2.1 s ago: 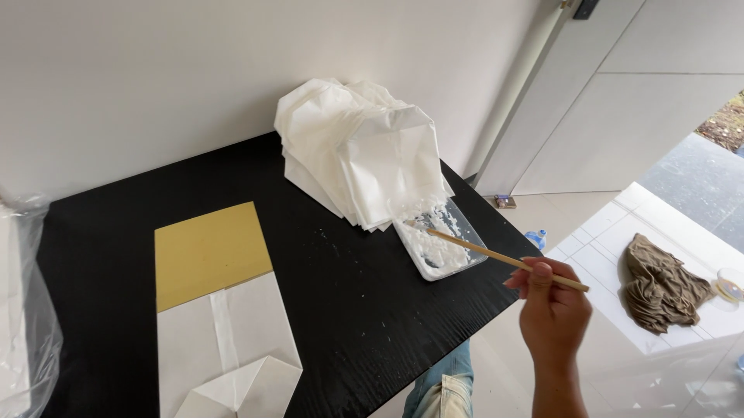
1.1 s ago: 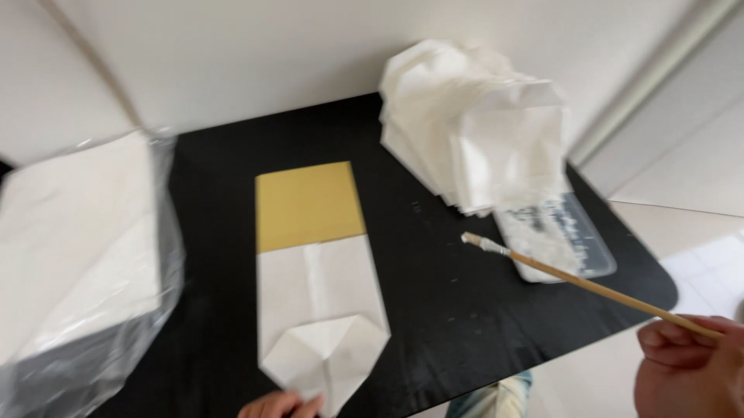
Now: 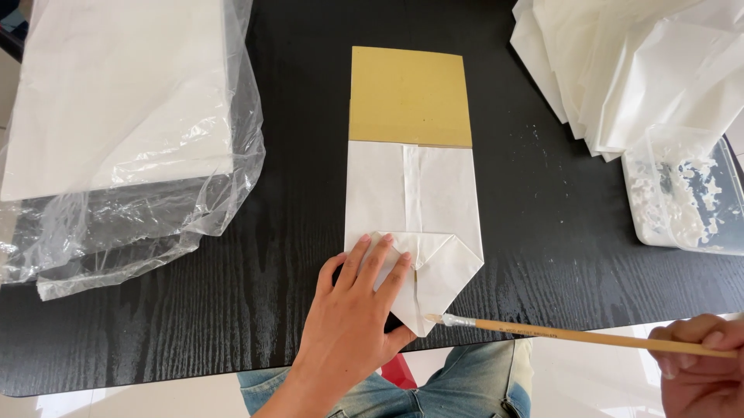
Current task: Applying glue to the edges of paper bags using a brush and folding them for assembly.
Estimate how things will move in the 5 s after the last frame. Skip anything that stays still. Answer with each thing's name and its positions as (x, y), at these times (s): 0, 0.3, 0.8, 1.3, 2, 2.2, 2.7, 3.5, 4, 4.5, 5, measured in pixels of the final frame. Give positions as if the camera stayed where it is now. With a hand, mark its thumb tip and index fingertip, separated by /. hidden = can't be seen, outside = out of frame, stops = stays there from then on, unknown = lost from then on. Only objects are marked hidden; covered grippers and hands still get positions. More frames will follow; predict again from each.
wooden glue brush: (599, 339) (603, 334) (600, 341) (612, 340) (619, 353) (608, 359) (609, 350) (599, 374) (595, 369) (602, 350) (603, 348)
left hand: (419, 322)/(406, 257) (415, 328)/(408, 258) (416, 327)/(420, 265) stops
right hand: outside/(712, 350) outside/(719, 351) outside/(719, 362) outside/(730, 369) outside/(743, 387) outside/(728, 380) (738, 374)/outside outside/(722, 398) outside/(714, 394) outside/(725, 373) outside/(735, 369)

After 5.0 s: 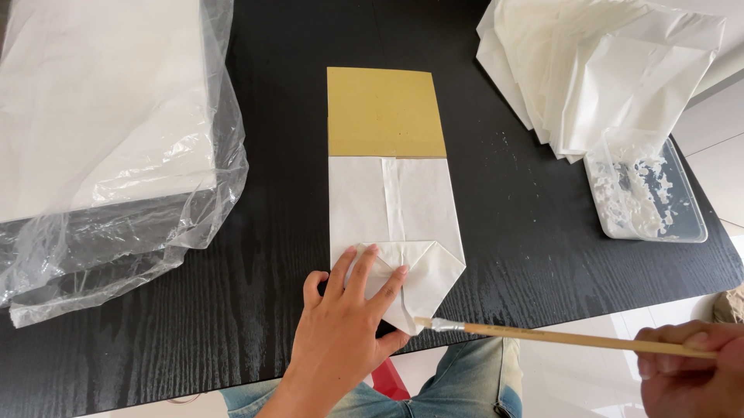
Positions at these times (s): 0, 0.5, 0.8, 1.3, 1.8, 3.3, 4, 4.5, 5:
wooden glue brush: (581, 340) (575, 334) (581, 325) (577, 340) (575, 316) (557, 339) (554, 320) (551, 292) (551, 288)
left hand: (403, 333)/(402, 271) (406, 333)/(400, 273) (401, 334)/(401, 272) (402, 336)/(400, 273) (399, 334)/(400, 272) (400, 335)/(375, 250) stops
right hand: (720, 335)/(698, 350) (700, 322)/(653, 341) (711, 319)/(669, 334) (717, 323)/(667, 338) (686, 302)/(690, 330) (672, 333)/(632, 342) (642, 311)/(610, 321) (625, 276)/(589, 288) (626, 269)/(589, 284)

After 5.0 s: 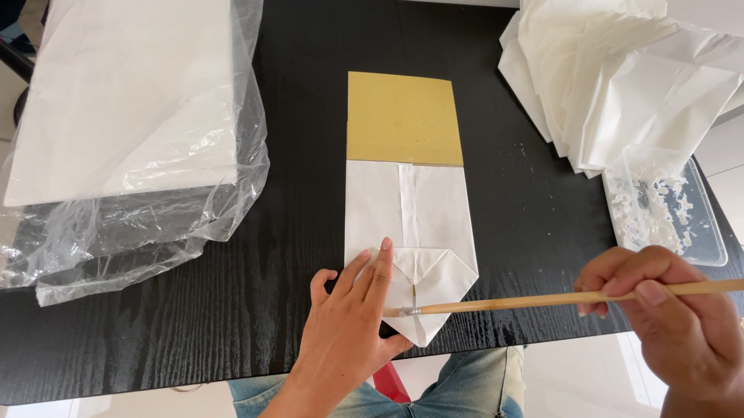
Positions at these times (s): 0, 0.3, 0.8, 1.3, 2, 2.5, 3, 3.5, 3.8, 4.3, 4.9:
wooden glue brush: (570, 298) (582, 302) (580, 301) (589, 301) (596, 304) (587, 293) (579, 291) (593, 324) (603, 310) (599, 344) (597, 342)
right hand: (649, 284)/(609, 297) (665, 286)/(636, 300) (658, 282)/(633, 297) (708, 283)/(676, 296) outside/(699, 301) (672, 266)/(646, 284) (678, 260)/(650, 278) (720, 296)/(682, 315) (740, 289)/(699, 304) outside/(712, 341) (705, 341)/(676, 348)

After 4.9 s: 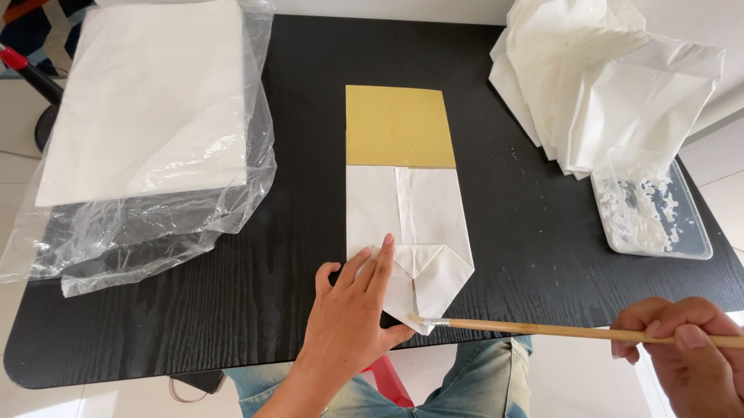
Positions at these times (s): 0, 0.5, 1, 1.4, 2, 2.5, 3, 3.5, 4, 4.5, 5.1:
wooden glue brush: (581, 332) (589, 349) (663, 312) (719, 285) (696, 257) stops
white paper bag: (409, 242) (408, 242) (408, 241) (414, 239) (415, 238) (410, 237) (409, 241) (406, 267) (405, 274) (406, 270) (423, 327)
yellow cardboard template: (399, 127) (399, 127) (399, 127) (399, 127) (399, 127) (399, 127) (399, 127) (399, 127) (399, 127) (406, 149) (428, 238)
left hand: (416, 328)/(391, 239) (414, 329)/(394, 241) (413, 323)/(398, 245) (420, 312)/(394, 244) (418, 298)/(391, 221) (418, 289)/(411, 205) (392, 282)/(409, 265) (403, 352)/(398, 301) (452, 314)/(388, 255) (464, 327)/(398, 248) (430, 345)/(320, 276)
right hand: (680, 328)/(653, 335) (701, 354)/(671, 360) unknown

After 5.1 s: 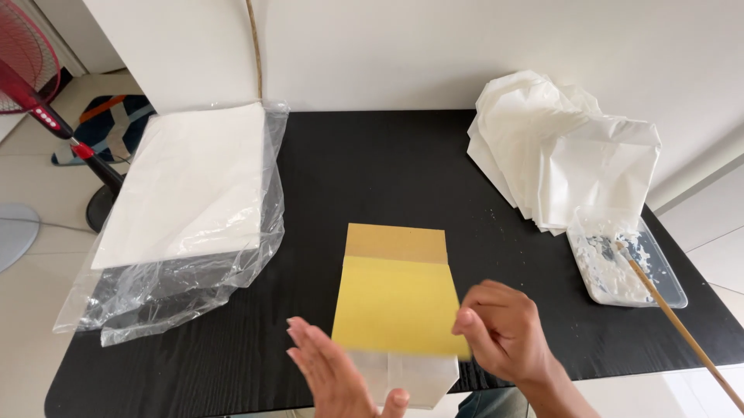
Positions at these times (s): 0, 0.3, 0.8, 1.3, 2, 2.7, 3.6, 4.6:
white paper bag: (401, 375) (438, 387) (341, 386) (386, 318) (446, 310) (486, 294) (406, 338) (421, 359)
yellow cardboard template: (398, 293) (397, 308) (405, 303) (449, 233) (495, 244) (528, 232) (466, 285) (471, 287)
left hand: (408, 392)/(313, 329) (453, 328)/(374, 279) (456, 358)/(388, 294) (389, 322)/(350, 318) (451, 347)/(416, 374) (511, 359)/(466, 381) (434, 328)/(418, 305) (438, 375)/(425, 408)
right hand: (460, 300)/(466, 329) (415, 237)/(419, 240) (393, 227)/(420, 246) (480, 157)/(503, 196) (523, 155)/(515, 199) (519, 164)/(492, 187) (439, 195)/(472, 218) (440, 194)/(483, 215)

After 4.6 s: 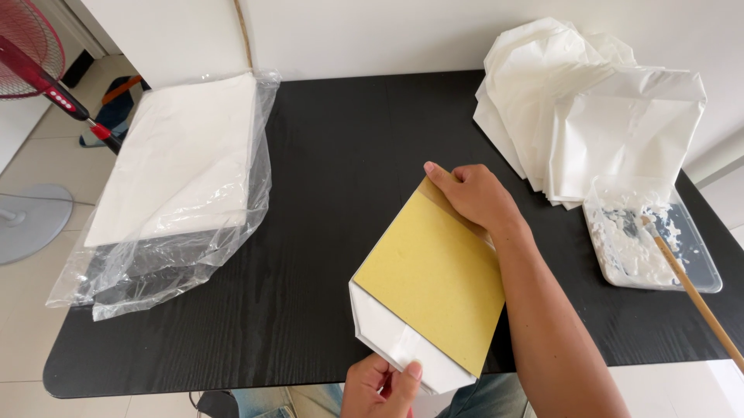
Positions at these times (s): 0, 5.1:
yellow cardboard template: (430, 273) (379, 255)
right hand: (425, 166)/(472, 190) (419, 170)/(415, 165)

